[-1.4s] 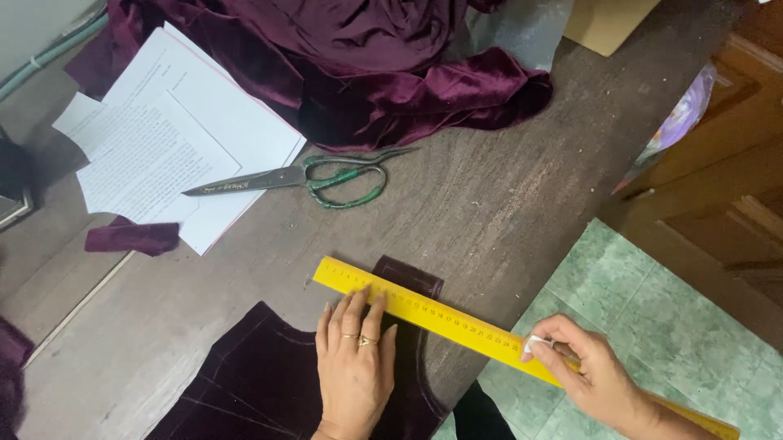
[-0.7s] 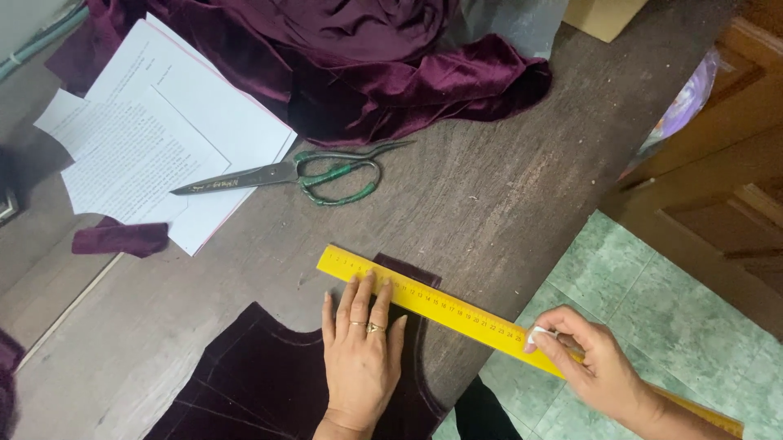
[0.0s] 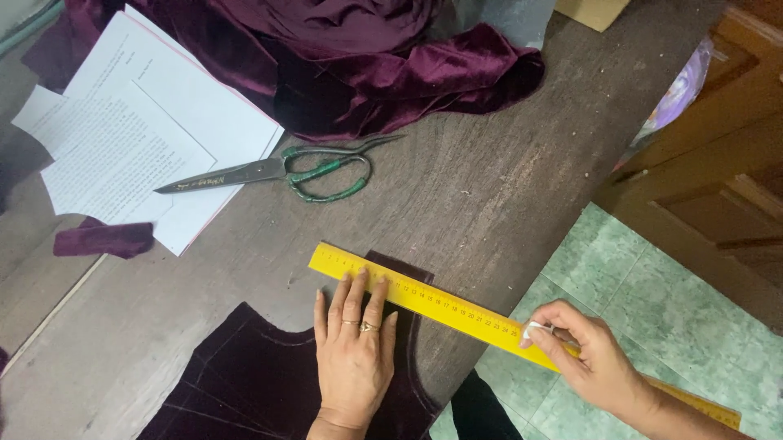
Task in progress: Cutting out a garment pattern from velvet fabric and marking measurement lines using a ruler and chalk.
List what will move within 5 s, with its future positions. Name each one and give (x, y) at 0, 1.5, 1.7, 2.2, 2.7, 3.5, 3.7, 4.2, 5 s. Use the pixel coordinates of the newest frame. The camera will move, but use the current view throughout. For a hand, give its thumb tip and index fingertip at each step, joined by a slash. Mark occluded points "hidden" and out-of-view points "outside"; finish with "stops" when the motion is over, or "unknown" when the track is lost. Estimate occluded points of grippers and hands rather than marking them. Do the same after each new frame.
yellow ruler: (507, 334) (474, 328) (475, 327) (515, 299) (506, 336) (507, 334) (506, 335) (506, 332) (482, 324)
white tailor's chalk: (535, 330) (455, 282) (516, 335) (542, 298) (518, 331) (519, 329) (519, 328) (520, 322) (393, 249)
left hand: (395, 314)/(383, 277) (394, 317)/(385, 286) (397, 316)/(385, 285) (389, 323)/(377, 300) (390, 321)/(378, 311) (391, 320)/(380, 281) (391, 319)/(382, 281) stops
right hand: (532, 343)/(527, 337) (460, 285)/(464, 291) (516, 332)/(518, 340) (548, 309)/(544, 302) (528, 341)/(525, 336) (528, 341)/(525, 335) (527, 343)/(524, 334) (527, 334)/(524, 325) (397, 243)/(391, 246)

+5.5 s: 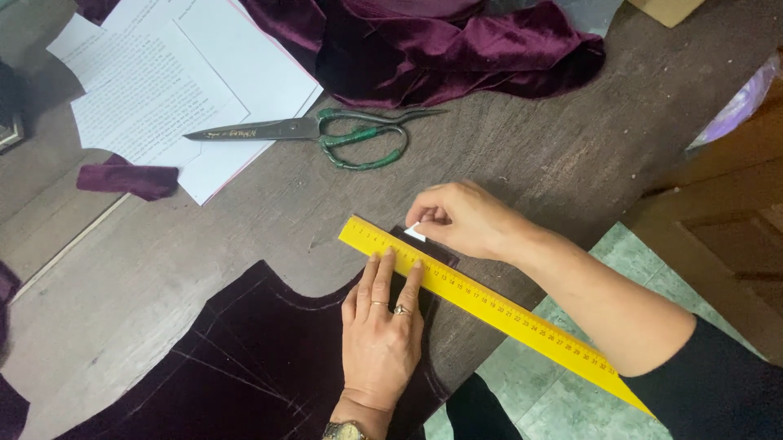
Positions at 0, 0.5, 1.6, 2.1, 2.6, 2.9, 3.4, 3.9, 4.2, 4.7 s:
yellow ruler: (508, 318) (505, 318) (506, 319) (514, 329) (515, 329) (439, 347) outside outside stops
white tailor's chalk: (415, 232) (396, 230) (437, 252) (485, 277) (526, 353) (453, 382) (477, 342) (457, 402) (451, 410) (446, 410)
left hand: (415, 301)/(417, 263) (412, 301)/(414, 261) (413, 302)/(433, 265) (412, 307)/(431, 267) (411, 308)/(421, 264) (351, 298)/(309, 273) (227, 396)/(228, 423) outside/(361, 412) outside/(365, 414) outside/(368, 412)
right hand: (416, 231)/(410, 231) (399, 224)/(394, 227) (433, 245)/(432, 251) (492, 278)/(481, 276) (535, 359)/(533, 355) (469, 380)/(466, 373) (487, 344)/(485, 344) (461, 412)/(463, 395) (453, 420)/(456, 401) (447, 419)/(449, 404)

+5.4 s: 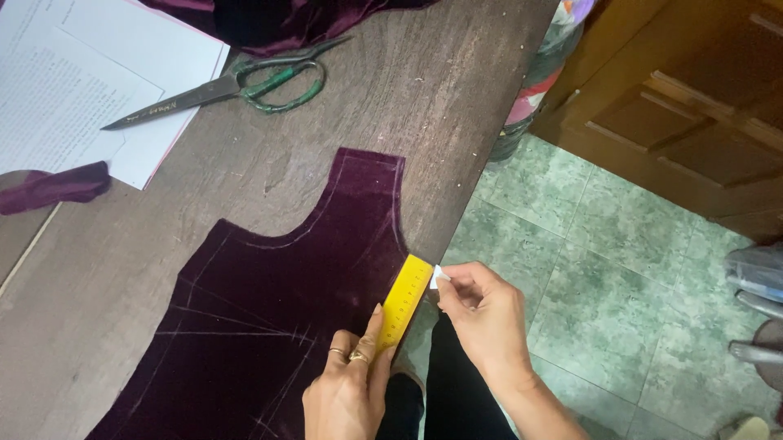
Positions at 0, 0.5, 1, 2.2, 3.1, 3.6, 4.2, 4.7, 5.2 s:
yellow ruler: (360, 387) (360, 389) (362, 392) outside (103, 298) (106, 298) stops
white tailor's chalk: (438, 276) (433, 277) (417, 322) (169, 395) (157, 216) (159, 224) (165, 225) (167, 211) (169, 223)
left hand: (390, 352)/(375, 308) (394, 353)/(376, 310) (395, 353)/(378, 311) outside (157, 252)/(162, 271) (183, 244)/(173, 268) (194, 252)/(177, 268) (196, 250)/(175, 267) (182, 240)/(172, 268)
right hand: (438, 281)/(437, 278) (436, 280)/(433, 283) (420, 327)/(413, 322) (171, 394)/(184, 394) (149, 204)/(168, 208) (152, 218)/(170, 217) (158, 219)/(176, 219) (162, 205)/(179, 207) (160, 216)/(180, 215)

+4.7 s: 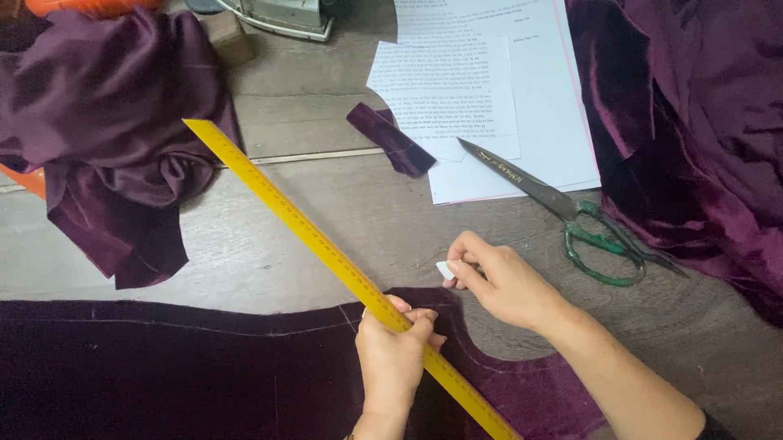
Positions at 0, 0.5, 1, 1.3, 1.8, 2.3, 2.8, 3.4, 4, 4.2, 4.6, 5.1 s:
yellow ruler: (352, 279) (352, 280) (353, 282) (355, 282) (356, 279) (358, 281) (358, 281) (353, 285) (202, 361) (227, 344) (226, 342) (226, 337)
white tailor's chalk: (445, 269) (442, 284) (441, 285) (441, 288) (443, 289) (442, 293) (444, 295) (444, 292) (451, 291) (452, 291) (452, 289) (459, 291)
left hand: (429, 314)/(408, 311) (434, 303)/(406, 310) (423, 312)/(405, 310) (430, 311)/(409, 313) (432, 310)/(408, 310) (433, 296)/(405, 307) (431, 301)/(406, 308) (389, 295)/(415, 306) (250, 362)/(234, 377) (281, 345)/(271, 351) (283, 338)/(272, 342) (282, 334)/(269, 338)
right hand: (450, 266)/(454, 273) (444, 277)/(452, 286) (443, 279)/(452, 288) (443, 282)/(451, 290) (447, 282)/(454, 290) (446, 286)/(455, 293) (445, 287)/(454, 295) (451, 291)/(452, 294) (454, 297)/(449, 298) (455, 296)/(452, 296) (455, 293)/(453, 295) (462, 293)/(458, 298)

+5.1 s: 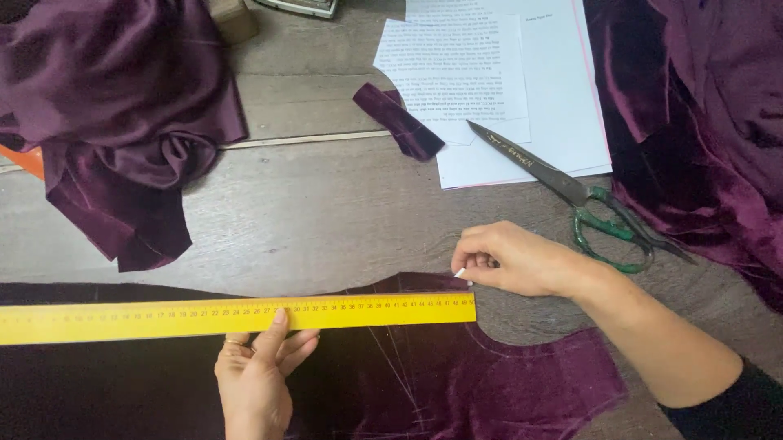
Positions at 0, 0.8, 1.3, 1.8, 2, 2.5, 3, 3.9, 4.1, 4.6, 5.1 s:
yellow ruler: (226, 317) (229, 311) (229, 311) (227, 311) (228, 311) (184, 356) (161, 414) (170, 422) (170, 420) (171, 414) (143, 411)
white tailor's chalk: (460, 273) (458, 277) (424, 279) (418, 283) (420, 279) (424, 270) (395, 271) (394, 276) (390, 279) (372, 290) (394, 280)
left hand: (282, 314)/(269, 318) (286, 310)/(259, 320) (286, 309)/(265, 318) (285, 309)/(267, 313) (286, 308)/(263, 321) (238, 345)/(222, 349) (211, 390)/(198, 393) (222, 393)/(211, 398) (220, 392)/(206, 396) (219, 390)/(193, 388) (195, 394)/(180, 393)
right hand: (463, 275)/(459, 280) (459, 280)/(456, 285) (427, 282)/(425, 287) (423, 283)/(424, 290) (456, 282)/(460, 290) (426, 274)/(426, 280) (397, 275)/(397, 280) (396, 278)/(395, 285) (394, 280)/(393, 287) (375, 294)/(380, 299) (397, 280)/(400, 290)

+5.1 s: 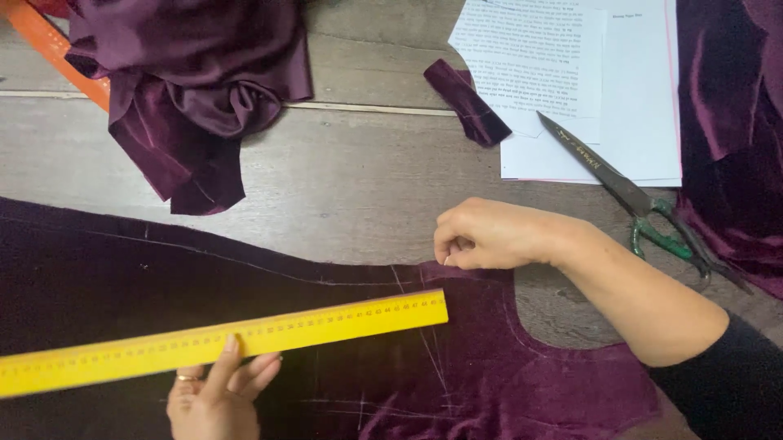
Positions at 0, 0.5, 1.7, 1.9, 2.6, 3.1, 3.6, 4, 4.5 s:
yellow ruler: (186, 350) (172, 321) (167, 314) (153, 316) (131, 305) stops
white tailor's chalk: (447, 260) (433, 262) (413, 270) (418, 271) (400, 267) (393, 271) (394, 272) (387, 275) (357, 275)
left hand: (236, 342)/(220, 339) (224, 316)/(197, 329) (222, 308)/(190, 328) (208, 313)/(184, 324) (195, 303)/(164, 312) (198, 303)/(160, 320) (195, 307)/(155, 329) (197, 306)/(160, 328) (196, 306)/(165, 328)
right hand: (451, 261)/(451, 271) (435, 264)/(436, 271) (417, 272)/(421, 280) (423, 269)/(427, 278) (399, 270)/(400, 272) (395, 273)/(396, 278) (396, 274)/(399, 279) (391, 275)/(393, 280) (364, 273)/(366, 282)

